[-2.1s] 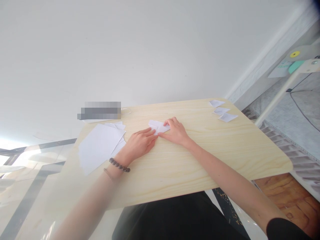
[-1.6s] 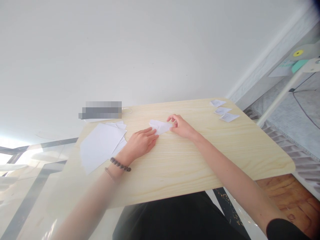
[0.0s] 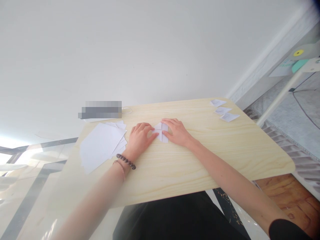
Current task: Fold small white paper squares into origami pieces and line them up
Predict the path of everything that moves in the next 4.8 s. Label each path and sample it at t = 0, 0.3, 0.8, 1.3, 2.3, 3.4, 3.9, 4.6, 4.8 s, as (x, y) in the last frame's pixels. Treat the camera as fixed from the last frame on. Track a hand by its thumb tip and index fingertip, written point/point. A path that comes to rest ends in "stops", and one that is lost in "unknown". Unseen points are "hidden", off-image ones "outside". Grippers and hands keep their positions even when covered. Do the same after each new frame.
right hand: (165, 132)/(161, 123) (164, 133)/(161, 124) (164, 127)/(161, 129) (164, 129)/(160, 130) (167, 133)/(160, 134) (166, 134)/(160, 133) (168, 135)/(160, 133) (173, 134)/(167, 133) (170, 134)/(163, 132)

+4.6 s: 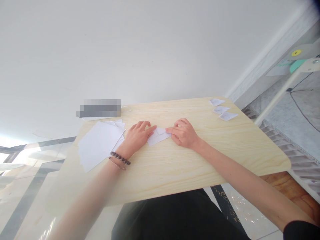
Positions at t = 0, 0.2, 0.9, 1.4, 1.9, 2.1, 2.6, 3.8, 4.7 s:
folded white origami paper: (158, 135) (158, 136) (160, 134) (163, 129) (163, 125) (162, 125) (162, 127) (161, 130) (162, 133)
left hand: (152, 133)/(157, 128) (152, 133)/(159, 128) (152, 133)/(156, 127) (155, 135)/(157, 132) (156, 139)/(162, 135) (157, 139)/(163, 135) (157, 140)/(164, 136) (156, 134)/(157, 124) (157, 134)/(158, 130)
right hand: (172, 133)/(166, 132) (169, 133)/(162, 131) (174, 131)/(169, 130) (164, 134)/(163, 128) (168, 129)/(169, 125) (168, 130)/(169, 125) (170, 128)/(170, 124) (165, 133)/(163, 124) (166, 133)/(162, 130)

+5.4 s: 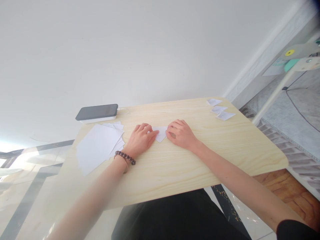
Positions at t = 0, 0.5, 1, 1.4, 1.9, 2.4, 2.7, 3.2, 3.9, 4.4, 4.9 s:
left hand: (156, 136)/(159, 132) (155, 136)/(160, 133) (155, 136)/(160, 133) (156, 135)/(159, 132) (155, 135)/(157, 132) (158, 138)/(155, 134) (157, 138)/(155, 133) (158, 137)/(156, 128) (158, 133)/(152, 126) (161, 135)/(152, 124) (158, 134)/(153, 123)
right hand: (169, 132)/(168, 134) (167, 134)/(162, 133) (175, 131)/(172, 135) (165, 133)/(165, 129) (165, 135)/(165, 131) (164, 137)/(165, 133) (165, 136)/(166, 134) stops

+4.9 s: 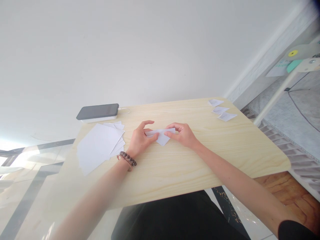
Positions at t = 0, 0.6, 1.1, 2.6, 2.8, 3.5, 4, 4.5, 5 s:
folded white origami paper: (162, 136) (165, 135) (170, 132) (161, 130) (160, 129) (159, 129) stops
left hand: (159, 135)/(154, 123) (157, 136)/(156, 129) (151, 135)/(153, 124) (155, 131)/(156, 131) (152, 131)/(156, 128) (150, 134)/(152, 133) (156, 135)/(156, 134) (155, 133)/(155, 131) (154, 133)/(154, 131)
right hand: (166, 134)/(165, 132) (170, 133)/(169, 130) (175, 130)/(174, 127) (172, 128)/(170, 127) (171, 129)/(168, 127) (170, 130)/(169, 133) (168, 132)/(167, 134) (167, 131)/(164, 131) (167, 131)/(167, 133)

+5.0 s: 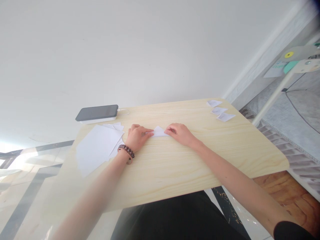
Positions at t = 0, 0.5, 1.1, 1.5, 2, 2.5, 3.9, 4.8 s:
right hand: (167, 132)/(167, 134) (167, 132)/(166, 132) (167, 133)/(157, 138) (175, 132)/(166, 138) (179, 132)/(174, 138) (169, 133)/(166, 131) (170, 131)/(168, 131) (168, 132)/(166, 133)

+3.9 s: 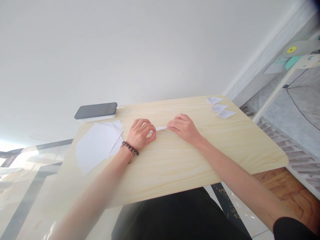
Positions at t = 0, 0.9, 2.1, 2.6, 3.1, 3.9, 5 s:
left hand: (153, 131)/(155, 133) (156, 133)/(158, 129) (156, 133)/(157, 132) (154, 131)/(156, 131) (158, 135)/(160, 131) (156, 132)/(158, 127) (157, 133)/(156, 126)

